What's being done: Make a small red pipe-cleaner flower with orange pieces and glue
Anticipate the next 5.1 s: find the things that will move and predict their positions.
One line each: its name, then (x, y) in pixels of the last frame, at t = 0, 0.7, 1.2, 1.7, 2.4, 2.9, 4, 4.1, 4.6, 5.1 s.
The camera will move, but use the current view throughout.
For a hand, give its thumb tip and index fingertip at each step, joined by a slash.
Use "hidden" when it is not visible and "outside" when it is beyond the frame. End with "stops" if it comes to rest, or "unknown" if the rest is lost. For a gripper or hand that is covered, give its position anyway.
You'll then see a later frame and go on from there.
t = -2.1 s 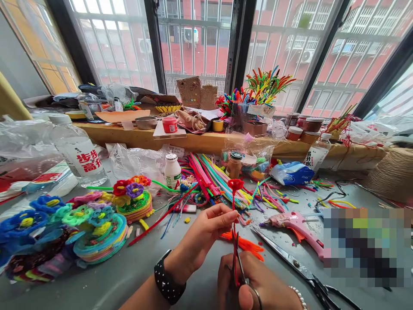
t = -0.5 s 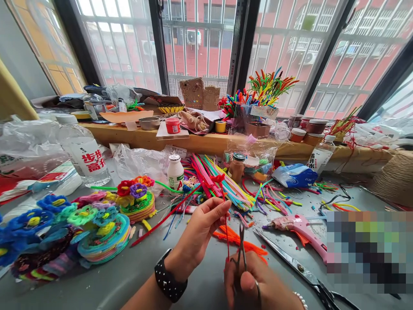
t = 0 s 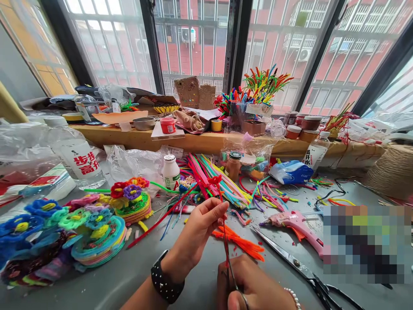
small silver scissors: (229, 265) (233, 262) (231, 261) (231, 262) (234, 259) (228, 260) (228, 257) stops
right hand: (235, 302)/outside (240, 299)/outside (226, 298)/outside (242, 298)/outside (240, 284)/outside (233, 298)/outside (228, 293)/outside (226, 294)/outside (232, 288)/outside (242, 292)/outside

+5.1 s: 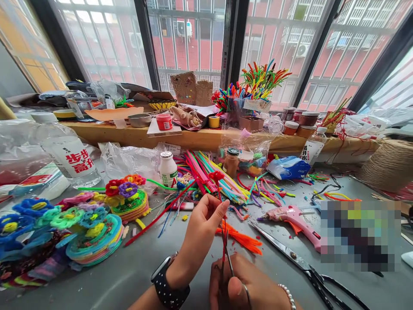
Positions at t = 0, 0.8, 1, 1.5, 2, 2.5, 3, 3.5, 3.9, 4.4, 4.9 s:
red pipe-cleaner flower: (217, 176) (213, 175) (213, 175) (209, 174) (211, 174) (220, 178) (220, 175) (212, 173) (190, 158) hidden hidden
small silver scissors: (226, 252) (224, 251) (223, 250) (225, 250) (223, 254) (226, 253) (226, 250) (228, 251) (255, 229) (240, 248) (242, 236)
left hand: (230, 202)/(221, 211) (225, 201)/(218, 210) (225, 202)/(218, 211) (221, 200)/(215, 208) (221, 198)/(217, 209) (229, 202)/(222, 213) (227, 201)/(221, 211) (221, 198)/(216, 207) (193, 180)/(192, 186) (188, 215)/(188, 212) (180, 211)/(186, 209)
right hand: (239, 286)/outside (236, 280)/outside (234, 277)/outside (228, 278)/outside (233, 283)/outside (229, 280)/outside (235, 274)/outside (217, 273)/(236, 302) (237, 233)/(243, 247) (241, 252)/(243, 262) (241, 241)/(247, 256)

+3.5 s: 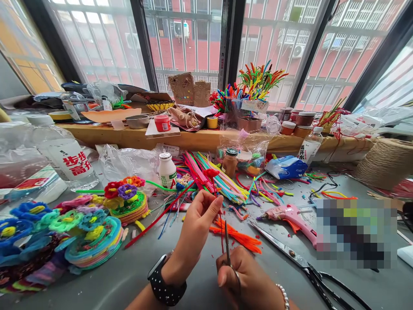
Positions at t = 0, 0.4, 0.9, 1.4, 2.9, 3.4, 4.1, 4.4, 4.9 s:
red pipe-cleaner flower: (211, 174) (189, 160) hidden hidden (230, 203) (212, 175) (222, 181) (222, 181) (209, 169)
small silver scissors: (228, 251) (254, 228) (240, 248) (241, 235) (259, 211) (242, 244) (233, 258) stops
bunch of orange pipe-cleaner pieces: (237, 236) (237, 236) (237, 236) (237, 236) (236, 230) (236, 199) (255, 210) (245, 213) (218, 219)
left hand: (220, 199)/(216, 207) (192, 181)/(191, 187) (187, 216)/(187, 213) (179, 212)/(186, 210) (204, 226)/(211, 226) (211, 208)/(200, 205) (228, 225)/(211, 213) (232, 225)/(212, 214) (224, 206)/(204, 210)
right hand: (217, 272)/(236, 301) (236, 232)/(243, 247) (240, 251)/(242, 262) (240, 241)/(247, 255) (263, 220)/(262, 227) (252, 248)/(250, 252) (245, 219)/(240, 222) (244, 209)/(241, 222) (216, 215)/(211, 226)

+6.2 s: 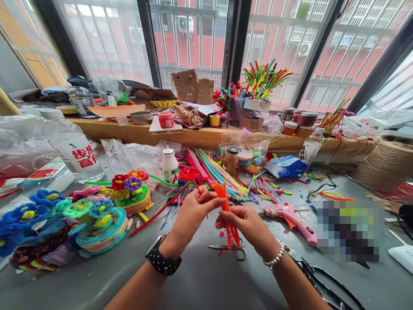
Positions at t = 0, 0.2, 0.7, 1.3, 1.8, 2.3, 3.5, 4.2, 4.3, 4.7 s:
red pipe-cleaner flower: (188, 175) (189, 172) (188, 175) (176, 175) (177, 174) (181, 178) (165, 173) (144, 170) (138, 173) (144, 167)
bunch of orange pipe-cleaner pieces: (227, 214) (226, 218) (227, 217) (226, 219) (225, 222) (231, 225) (209, 195) (189, 183) stops
left hand: (223, 200)/(202, 202) (224, 201)/(201, 202) (224, 199)/(202, 203) (220, 194)/(198, 201) (220, 193)/(201, 200) (227, 202)/(201, 206) (210, 190)/(187, 198) (189, 176)/(166, 192) (188, 175)/(167, 191) (189, 175)/(174, 185)
right hand: (220, 212)/(216, 225) (219, 214)/(214, 227) (221, 210)/(215, 224) (221, 210)/(215, 225) (220, 215)/(214, 232) (221, 212)/(216, 227) (217, 219)/(218, 235) (229, 204)/(225, 212) (229, 205)/(225, 211) (226, 216)/(219, 215)

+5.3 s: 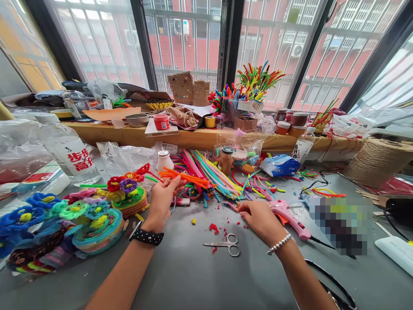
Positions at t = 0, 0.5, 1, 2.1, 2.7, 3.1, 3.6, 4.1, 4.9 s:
red pipe-cleaner flower: (143, 170) (148, 168) (159, 163) (153, 159) (151, 155) (183, 177) (208, 173) (216, 188) (225, 202)
bunch of orange pipe-cleaner pieces: (185, 177) (188, 179) (190, 184) (189, 191) (185, 189) stops
small yellow pom-pom: (194, 221) (194, 221) (194, 221) (193, 219) (203, 214) (210, 210) (220, 205) (232, 195) (228, 199)
left hand: (184, 178)/(174, 183) (185, 178)/(170, 186) (187, 180)/(175, 184) (183, 180)/(170, 179) (175, 174)/(168, 170) (197, 180)/(194, 191) (204, 185)/(206, 178) (214, 195)/(214, 194) (221, 207)/(223, 209)
right hand: (244, 212)/(238, 214) (225, 220)/(217, 222) (198, 241)/(192, 229) (208, 236)/(195, 222) (204, 232)/(200, 235) (213, 220)/(209, 220) (223, 207)/(221, 208) (235, 196)/(235, 195) (231, 203)/(229, 201)

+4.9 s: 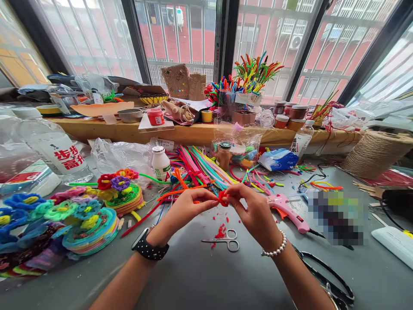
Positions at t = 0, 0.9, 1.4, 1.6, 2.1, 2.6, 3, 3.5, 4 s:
red pipe-cleaner flower: (223, 198) (221, 195) (221, 194) (221, 193) (221, 194) (221, 196) (222, 196) (223, 196) (201, 174)
small yellow pom-pom: (225, 195) (225, 192) (224, 193) (223, 192) (223, 193) (223, 195) (224, 196) (212, 206) (202, 214)
left hand: (218, 203)/(221, 205) (218, 200)/(218, 202) (218, 200)/(218, 201) (219, 200)/(219, 200) (218, 201)/(218, 202) (219, 202)/(219, 204) (219, 203)/(220, 204) (217, 199)/(218, 200) (199, 181)/(199, 178)
right hand: (228, 199)/(226, 197) (232, 196)/(226, 191) (233, 194)/(228, 189) (229, 195)/(226, 191) (229, 195)/(225, 195) (231, 196)/(223, 196) (229, 195)/(227, 196) (234, 193)/(231, 195) (203, 213)/(195, 213)

